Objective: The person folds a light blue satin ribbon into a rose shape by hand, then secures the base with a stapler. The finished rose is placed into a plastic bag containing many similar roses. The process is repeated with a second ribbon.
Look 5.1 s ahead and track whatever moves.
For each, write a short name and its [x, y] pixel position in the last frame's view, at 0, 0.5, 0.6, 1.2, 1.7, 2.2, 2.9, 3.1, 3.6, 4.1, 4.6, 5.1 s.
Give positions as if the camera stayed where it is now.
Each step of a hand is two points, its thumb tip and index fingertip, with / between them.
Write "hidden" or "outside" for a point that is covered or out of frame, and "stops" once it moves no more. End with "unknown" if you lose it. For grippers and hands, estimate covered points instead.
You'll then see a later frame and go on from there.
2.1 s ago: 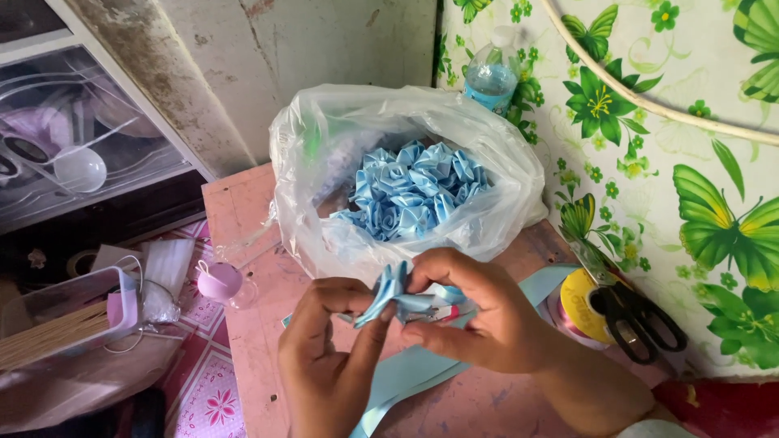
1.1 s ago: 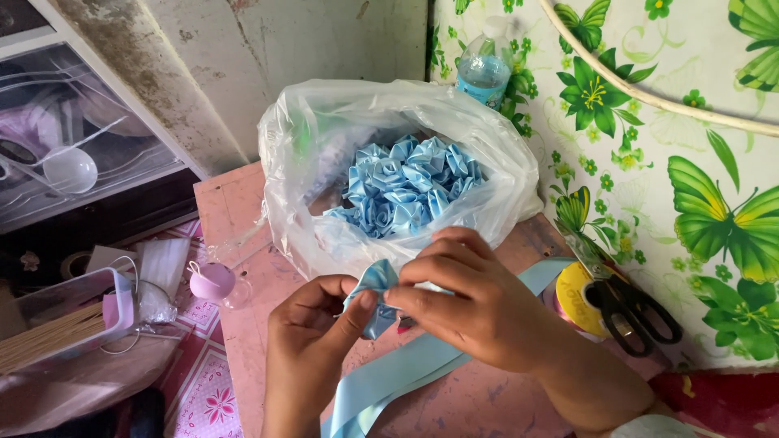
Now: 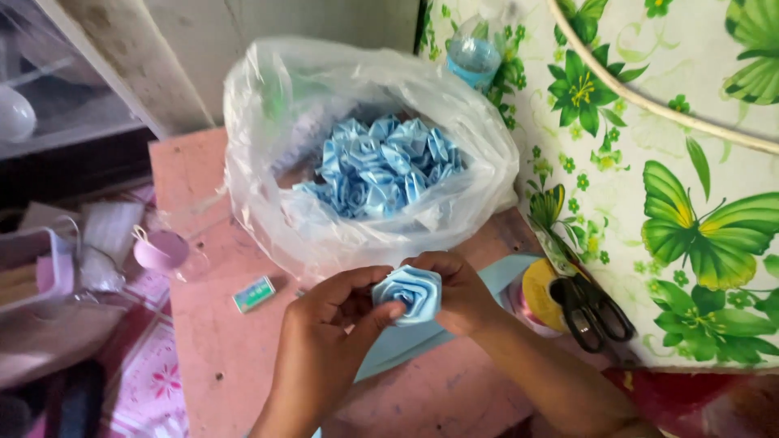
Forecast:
light blue satin ribbon rose: [408, 296] [392, 313] [387, 312] [372, 324] [386, 326] [364, 343] [366, 350] [352, 354] [346, 335] [358, 343] [357, 336] [357, 333]
small pink stapler: [360, 303] [360, 303] [360, 303] [360, 303] [360, 303] [360, 303] [360, 303] [360, 303] [367, 316] [369, 336] [369, 327] [375, 318]
left hand: [401, 309]/[389, 274] [375, 336]/[375, 312] [371, 334]/[373, 313] [382, 339]/[362, 306] [421, 377]/[344, 293] [413, 362]/[365, 308] [374, 360]/[370, 341] [351, 364]/[361, 347] [345, 347]/[345, 333] [347, 356]/[357, 334] [344, 347]/[352, 326] [343, 347]/[350, 325]
right hand: [417, 292]/[412, 273] [399, 310]/[397, 293] [392, 313]/[389, 299] [378, 317]/[376, 315] [386, 325]/[381, 309] [383, 333]/[368, 330] [387, 340]/[382, 334] [380, 339]/[368, 317] [373, 332]/[360, 302] [371, 370]/[355, 323] [367, 359]/[358, 313] [370, 351]/[361, 304]

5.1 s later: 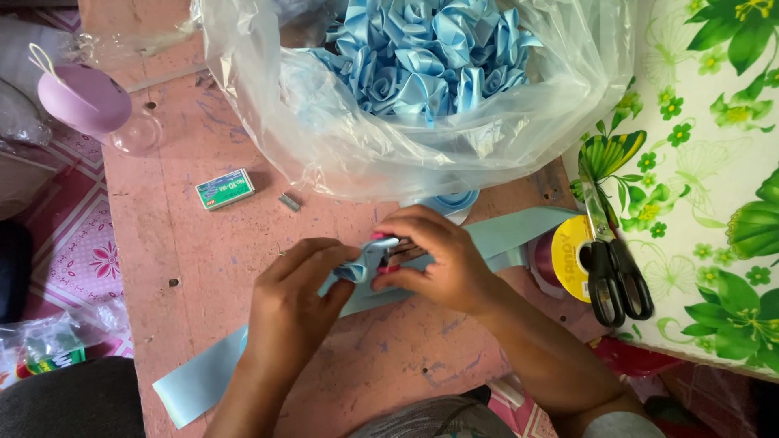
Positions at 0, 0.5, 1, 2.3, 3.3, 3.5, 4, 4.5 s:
light blue satin ribbon rose: [362, 264] [366, 273] [363, 273] [362, 273] [355, 261] [382, 252] [365, 262] [369, 280]
small pink stapler: [396, 254] [400, 270] [391, 265] [393, 263] [388, 239] [392, 238] [401, 236] [401, 236]
left hand: [341, 276]/[356, 254] [348, 276]/[364, 259] [345, 273]/[365, 259] [345, 278]/[366, 259] [343, 277]/[356, 254] [381, 313]/[369, 238] [385, 284]/[368, 249] [362, 270]/[387, 275]
right hand: [374, 288]/[375, 231] [370, 306]/[370, 242] [370, 284]/[367, 245] [374, 286]/[371, 244] [381, 257]/[366, 218] [386, 258]/[368, 246] [369, 274]/[360, 259] [370, 278]/[376, 288]

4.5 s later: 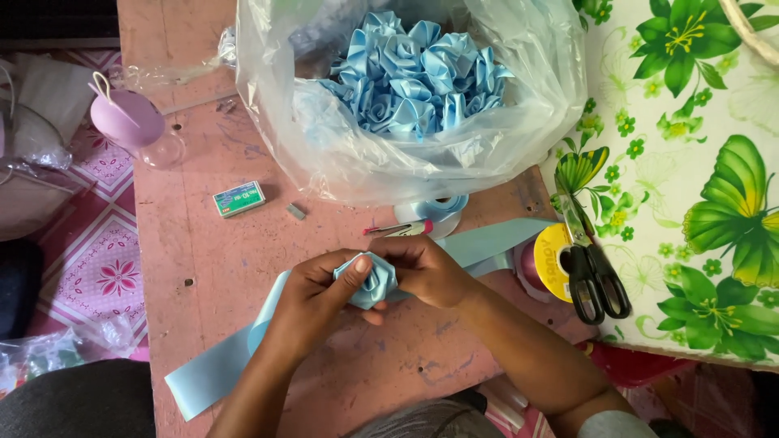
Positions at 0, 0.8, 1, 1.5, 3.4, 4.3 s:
light blue satin ribbon rose: [369, 280] [445, 125] [472, 72] hidden hidden hidden
light blue satin ribbon: [469, 246] [469, 246] [469, 246] [378, 270] [240, 320] [359, 300]
left hand: [364, 262]/[385, 269] [300, 403]/[387, 352] outside/[436, 409] [388, 334]/[392, 266] unknown
right hand: [371, 272]/[376, 281] [674, 401]/[678, 402] [548, 184]/[575, 155] [460, 254]/[453, 251] [412, 230]/[381, 221] [382, 279]/[367, 275]

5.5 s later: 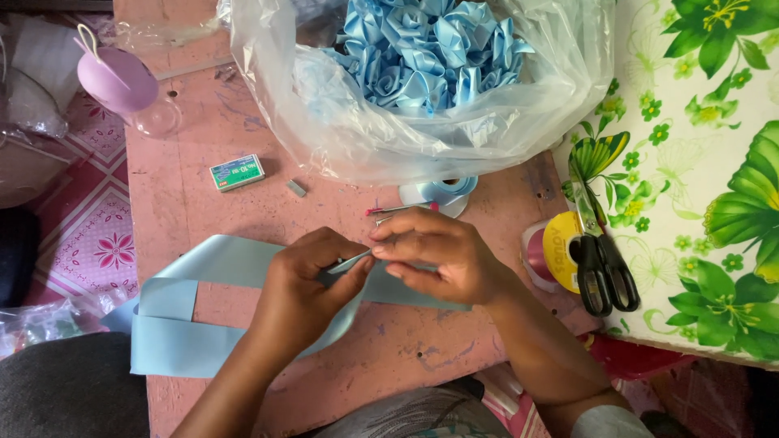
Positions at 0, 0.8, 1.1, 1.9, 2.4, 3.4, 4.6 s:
light blue satin ribbon: [353, 266] [353, 268] [358, 273] [361, 270] [362, 277] [360, 251] [354, 227]
left hand: [373, 258]/[374, 261] [373, 255]/[372, 257] [368, 257]/[365, 267] [362, 248]/[363, 258] [363, 250]/[358, 251] [364, 256]/[367, 243] [341, 238]/[336, 228]
right hand: [385, 265]/[373, 256] [381, 254]/[371, 245] [385, 247]/[379, 251] [387, 247]/[377, 234] [380, 256]/[380, 250] [377, 257]/[378, 240] [383, 227]/[376, 211]

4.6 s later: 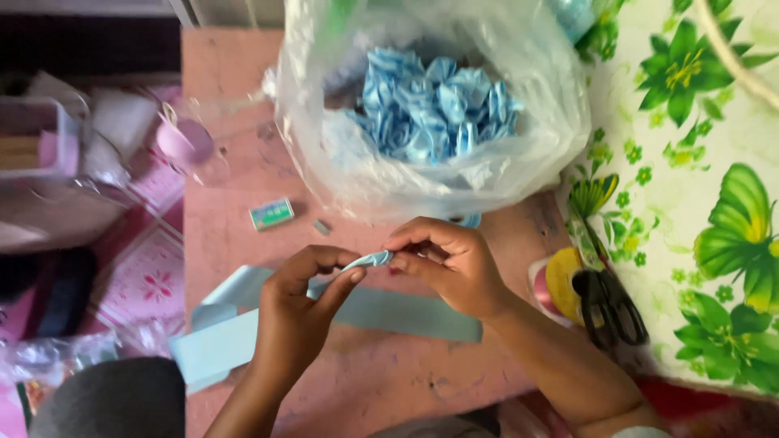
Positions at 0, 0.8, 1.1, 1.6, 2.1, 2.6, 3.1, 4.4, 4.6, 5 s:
light blue satin ribbon: [370, 260] [469, 173] [440, 192] [438, 199] [448, 225] [459, 201] [475, 212] [430, 187] [437, 201] [459, 215]
left hand: [359, 270]/[355, 261] [450, 177]/[454, 174] [439, 198]/[435, 180] [434, 217]/[423, 171] [431, 203]/[418, 197] [446, 216]/[448, 199] [445, 231]/[465, 202] [418, 198]/[425, 188] [420, 196]/[427, 168] [410, 208]/[420, 219]
right hand: [394, 260]/[388, 246] [501, 171]/[493, 162] [473, 205]/[476, 187] [468, 199]/[479, 179] [464, 211]/[458, 194] [492, 196]/[487, 176] [503, 202]/[482, 176] [478, 207]/[465, 190] [463, 211]/[476, 197] [475, 199]/[464, 178]

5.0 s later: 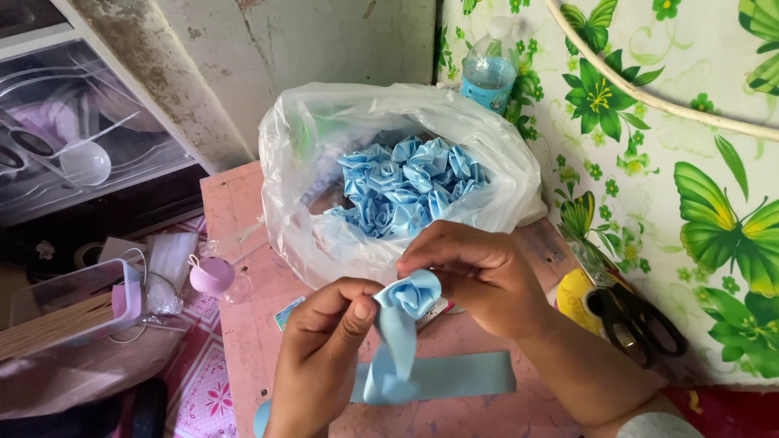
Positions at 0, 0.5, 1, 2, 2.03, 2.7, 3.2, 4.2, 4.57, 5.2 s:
light blue satin ribbon: [411, 296] [414, 302] [414, 280] [387, 297] [387, 297] [411, 307] [413, 271] [381, 259] [397, 269] [395, 263]
left hand: [369, 302]/[386, 304] [384, 306]/[393, 293] [386, 308]/[396, 275] [372, 303]/[374, 276] [374, 305]/[374, 273] [379, 302]/[370, 303] [384, 304]/[401, 272] [368, 272]/[370, 251] [369, 273]/[362, 252] [356, 260]/[380, 268]
right hand: [419, 280]/[402, 267] [413, 291]/[399, 279] [422, 271]/[413, 254] [410, 286]/[418, 290] [411, 287]/[417, 289] [409, 310]/[392, 286] [417, 263]/[400, 241] [402, 254]/[393, 249] [411, 256]/[415, 250] [394, 263]/[384, 247]

